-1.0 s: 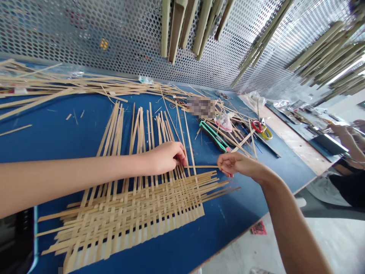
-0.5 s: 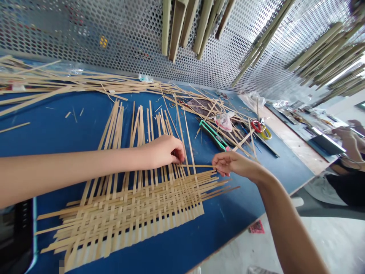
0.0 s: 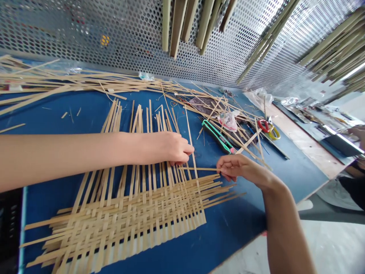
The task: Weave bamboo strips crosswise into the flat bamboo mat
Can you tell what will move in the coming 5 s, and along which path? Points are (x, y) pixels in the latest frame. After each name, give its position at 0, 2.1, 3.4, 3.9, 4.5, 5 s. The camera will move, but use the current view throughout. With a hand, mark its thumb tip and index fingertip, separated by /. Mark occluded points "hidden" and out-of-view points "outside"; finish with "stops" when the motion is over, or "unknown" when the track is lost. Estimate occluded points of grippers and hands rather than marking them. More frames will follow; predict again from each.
thin bamboo strip: (202, 169) (202, 167) (197, 167) (191, 166) stops
left hand: (180, 157)/(175, 165) (181, 156)/(179, 161) (168, 151)/(175, 167) (169, 153)/(176, 165) (169, 153)/(168, 164) (167, 157)/(163, 162)
right hand: (218, 173)/(220, 175) (217, 168)/(215, 170) (212, 166)/(212, 170) (205, 164)/(205, 165) (203, 165)/(207, 164) (204, 168)/(208, 167)

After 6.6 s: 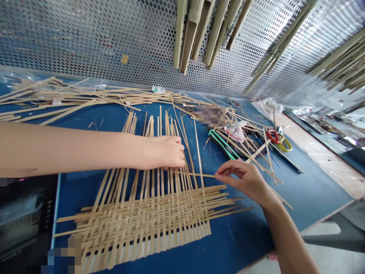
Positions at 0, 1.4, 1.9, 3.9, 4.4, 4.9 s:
thin bamboo strip: (197, 174) (185, 172) stops
left hand: (176, 162)/(173, 166) (162, 155)/(170, 169) (159, 160)/(169, 171) unknown
right hand: (215, 176)/(216, 175) (202, 173)/(216, 166) (201, 171)/(216, 165) (203, 176)/(208, 170) stops

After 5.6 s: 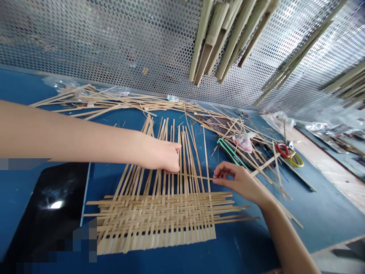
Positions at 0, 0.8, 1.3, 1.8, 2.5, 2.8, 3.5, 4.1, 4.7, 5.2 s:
left hand: (165, 165)/(163, 171) (161, 163)/(163, 174) (162, 171)/(158, 174) (161, 167)/(162, 174) (166, 179)/(166, 173) (165, 176)/(164, 173) (164, 168)/(164, 172) (158, 162)/(163, 174) (156, 163)/(164, 174) (161, 172)/(162, 171)

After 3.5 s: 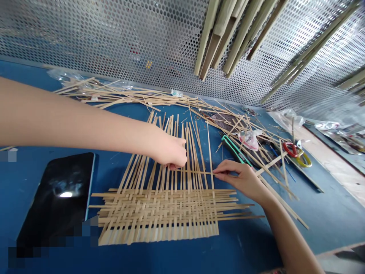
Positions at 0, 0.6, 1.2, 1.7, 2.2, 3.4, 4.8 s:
left hand: (167, 163)/(167, 167) (161, 157)/(167, 169) (159, 158)/(167, 169) (165, 167)/(165, 166) (160, 162)/(166, 167) (159, 156)/(166, 167) (164, 166)/(166, 147)

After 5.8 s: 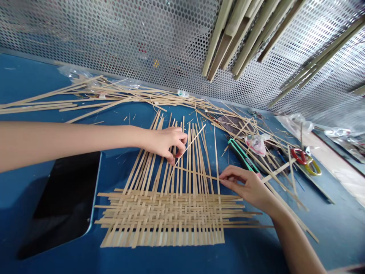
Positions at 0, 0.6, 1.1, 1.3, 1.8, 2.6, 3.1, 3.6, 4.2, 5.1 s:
left hand: (174, 164)/(173, 158) (181, 148)/(179, 136) (177, 160)/(173, 168) (176, 155)/(174, 166) (178, 164)/(176, 164) (175, 167)/(175, 163) (177, 168)/(177, 163) (170, 155)/(172, 166) (170, 162)/(173, 167) (171, 165)/(173, 167)
right hand: (220, 180)/(219, 182) (221, 180)/(219, 182) (222, 180)/(219, 182) (222, 180)/(219, 182) (222, 181)/(219, 182) (221, 177)/(221, 180) (218, 179)/(219, 179) (227, 181)/(229, 183) (227, 180)/(233, 184) (226, 179)/(232, 183)

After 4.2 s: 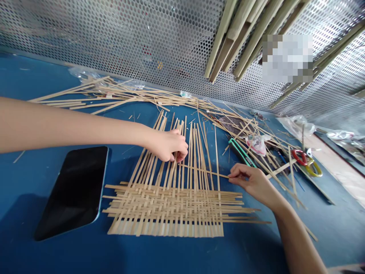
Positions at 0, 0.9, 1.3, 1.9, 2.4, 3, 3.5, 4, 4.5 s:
left hand: (172, 159)/(175, 164) (173, 162)/(175, 164) (173, 161)/(175, 164) (173, 155)/(176, 164) (173, 162)/(178, 163) (182, 155)/(175, 166) (180, 157)/(174, 164) (179, 156)/(166, 159) (173, 151)/(170, 162)
right hand: (227, 178)/(232, 182) (226, 177)/(232, 180) (225, 177)/(231, 180) (223, 176)/(226, 178) (227, 178)/(231, 180) (226, 177)/(230, 180) (225, 177)/(228, 179) (222, 175)/(224, 177) (221, 176)/(223, 177)

